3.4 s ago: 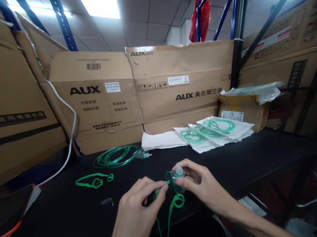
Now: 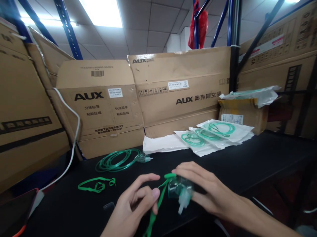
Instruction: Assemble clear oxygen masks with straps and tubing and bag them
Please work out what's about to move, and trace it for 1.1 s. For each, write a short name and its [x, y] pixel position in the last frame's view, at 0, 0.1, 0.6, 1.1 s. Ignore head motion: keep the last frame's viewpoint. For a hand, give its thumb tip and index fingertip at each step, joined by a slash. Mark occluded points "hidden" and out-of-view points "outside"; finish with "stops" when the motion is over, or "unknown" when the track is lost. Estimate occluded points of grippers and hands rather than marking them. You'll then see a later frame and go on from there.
clear oxygen mask: [180, 190] [188, 178] [190, 180] [187, 185]
green elastic strap: [159, 196] [162, 184] [166, 187] [162, 185]
coiled green tubing: [115, 161] [115, 161] [115, 161] [122, 161]
left hand: [159, 186]/[158, 180] [152, 183]/[151, 178] [146, 183]/[148, 193] [129, 157]/[126, 158]
right hand: [184, 190]/[171, 175] [188, 182]/[179, 165] [191, 187]/[185, 177] [190, 195]/[182, 175]

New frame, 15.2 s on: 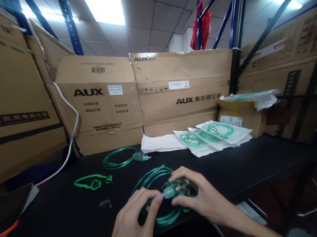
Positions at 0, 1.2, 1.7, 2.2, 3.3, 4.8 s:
clear oxygen mask: [178, 189] [179, 194] [177, 190] [179, 196] [180, 168] [177, 182]
green elastic strap: [187, 208] hidden hidden [181, 172] [160, 176] [157, 186]
coiled green tubing: hidden [156, 194] [156, 194] [159, 194] [161, 202] [161, 202]
right hand: [170, 204]/[170, 186] [168, 215]/[169, 195] [171, 201]/[167, 186] [188, 206]/[177, 195] [192, 172]/[178, 167] [164, 199]/[163, 206]

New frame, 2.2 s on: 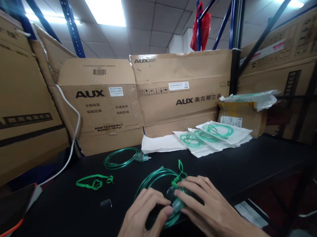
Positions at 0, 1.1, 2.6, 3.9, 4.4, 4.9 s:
clear oxygen mask: [177, 196] [179, 168] [177, 182] stops
green elastic strap: [180, 172] [159, 177] [157, 186] [155, 194] [160, 200] [160, 200]
coiled green tubing: [158, 194] [160, 202] [160, 202] [155, 210] stops
left hand: [166, 203]/[169, 207] [145, 191]/[146, 192] [143, 194]/[147, 196] [152, 187]/[154, 194] outside/[151, 225] [153, 227]/[155, 229]
right hand: [186, 206]/[176, 195] [191, 173]/[177, 168] [163, 199]/[162, 206] unknown

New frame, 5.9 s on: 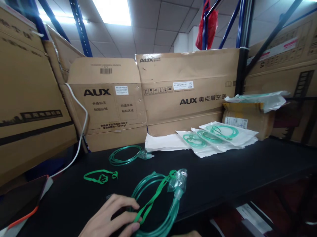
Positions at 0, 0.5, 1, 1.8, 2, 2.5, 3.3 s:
clear oxygen mask: [179, 180] [181, 173] [183, 166] [183, 164] [192, 167] [209, 169] [190, 181]
green elastic strap: hidden hidden [185, 182] [194, 177] [208, 176] [226, 182] [210, 192]
coiled green tubing: [156, 205] [168, 202] [196, 196] [206, 184] [219, 184] [237, 185] [213, 194]
white plastic packaging bag: [165, 142] [165, 142] [165, 142] [168, 141] [164, 146] [157, 171] [156, 175]

